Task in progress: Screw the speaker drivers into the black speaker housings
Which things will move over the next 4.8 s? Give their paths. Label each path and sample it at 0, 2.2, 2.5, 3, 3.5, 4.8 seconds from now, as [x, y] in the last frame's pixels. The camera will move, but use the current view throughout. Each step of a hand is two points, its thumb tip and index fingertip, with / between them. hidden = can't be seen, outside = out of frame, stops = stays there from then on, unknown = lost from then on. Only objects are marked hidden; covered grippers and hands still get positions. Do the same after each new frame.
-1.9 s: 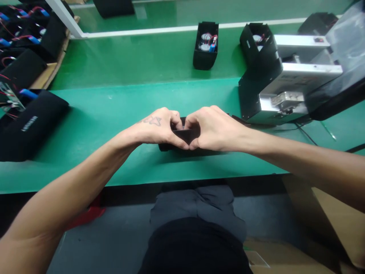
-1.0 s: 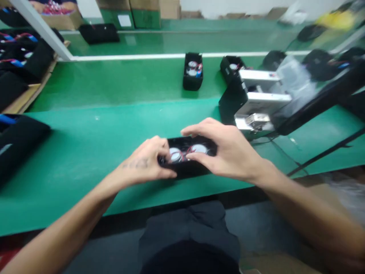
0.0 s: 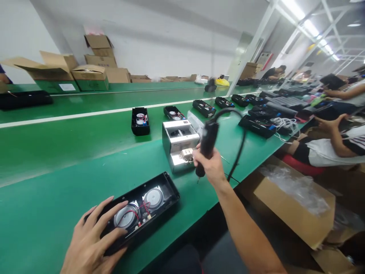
black electric screwdriver: [206, 148] [181, 163] [216, 123] [211, 151] [174, 171] [174, 173]
black speaker housing with two drivers: [137, 211] [136, 207] [128, 213] [124, 216] stops
left hand: [124, 232]/[124, 233] [125, 227]/[128, 222] [120, 234]/[121, 216] [143, 220]/[137, 223] stops
right hand: [192, 151]/[197, 148] [113, 196]/[122, 161] [189, 125]/[200, 117] [178, 163]/[185, 142] [136, 194]/[143, 170] [139, 189]/[146, 169]

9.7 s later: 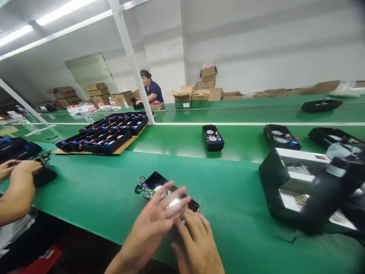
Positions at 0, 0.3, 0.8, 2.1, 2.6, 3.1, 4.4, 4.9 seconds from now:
black speaker housing with two drivers: [169, 198] [177, 205] [236, 235] [235, 231] [238, 238] [239, 244] [230, 221] [230, 221]
left hand: [174, 226]/[176, 184] [153, 230]/[168, 184] [160, 228]/[163, 206] outside/[176, 236] [208, 242]/[217, 219] [202, 242]/[219, 241] [218, 230]/[208, 219] [219, 230]/[209, 219]
right hand: [177, 238]/[174, 220] [192, 231]/[190, 236] [272, 273]/[261, 252] [242, 243]/[226, 228] [246, 265]/[224, 256] [247, 267]/[229, 269] [223, 229]/[222, 221] [221, 232]/[225, 225]

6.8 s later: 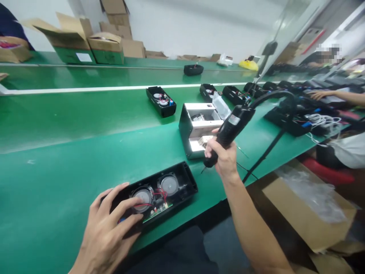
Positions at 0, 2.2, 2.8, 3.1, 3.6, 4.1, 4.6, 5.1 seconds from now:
black electric screwdriver: [228, 135] hidden [245, 107] [285, 106] [297, 160] [267, 186] [257, 187] [245, 162]
black speaker housing with two drivers: [153, 198] [149, 187] [140, 190] [140, 191] [137, 196] [137, 196] [137, 196] [141, 193]
left hand: [136, 216]/[142, 219] [141, 201]/[144, 201] [144, 205]/[146, 192] [145, 204]/[150, 196] [173, 203]/[179, 197] [162, 207]/[163, 211] [173, 226]/[161, 199] [158, 201]/[152, 202]

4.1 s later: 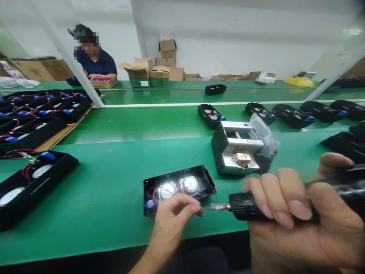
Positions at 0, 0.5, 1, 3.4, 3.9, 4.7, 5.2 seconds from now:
black electric screwdriver: [308, 198] [299, 197] [289, 178] [250, 145] stops
black speaker housing with two drivers: [179, 190] [179, 190] [177, 191] [164, 111] [170, 118] stops
black speaker housing with two drivers: [34, 183] [34, 183] [34, 183] [34, 183] [8, 183] [173, 194] [180, 191]
left hand: [200, 203]/[199, 208] [209, 222]/[197, 198] [189, 202]/[185, 201] [172, 135]/[175, 124] [17, 206]/[16, 196] [135, 195]/[146, 188] [158, 204]/[162, 191]
right hand: [316, 184]/[338, 161] [300, 182]/[325, 162] [239, 172]/[255, 152] unknown

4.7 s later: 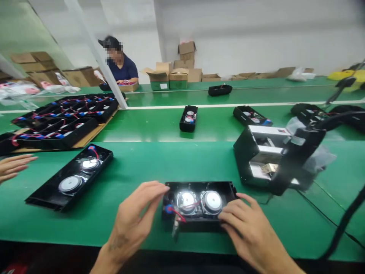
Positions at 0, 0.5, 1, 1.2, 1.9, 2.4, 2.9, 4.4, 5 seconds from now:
black speaker housing with two drivers: [200, 205] [208, 203] [208, 201] [208, 201] [209, 205] [208, 203] [213, 208] [208, 204] [212, 210]
left hand: [158, 198]/[168, 193] [179, 210]/[183, 197] [199, 227]/[207, 203] [196, 220]/[205, 204] [193, 222]/[205, 206] [201, 207]/[198, 181] [200, 206]/[199, 180] [200, 204]/[197, 180] [203, 206]/[196, 181]
right hand: [227, 218]/[218, 220] [203, 201]/[206, 188] [218, 216]/[209, 220] [218, 221]/[208, 223] [218, 229]/[210, 232] [207, 204]/[198, 194] [204, 207]/[202, 196] stops

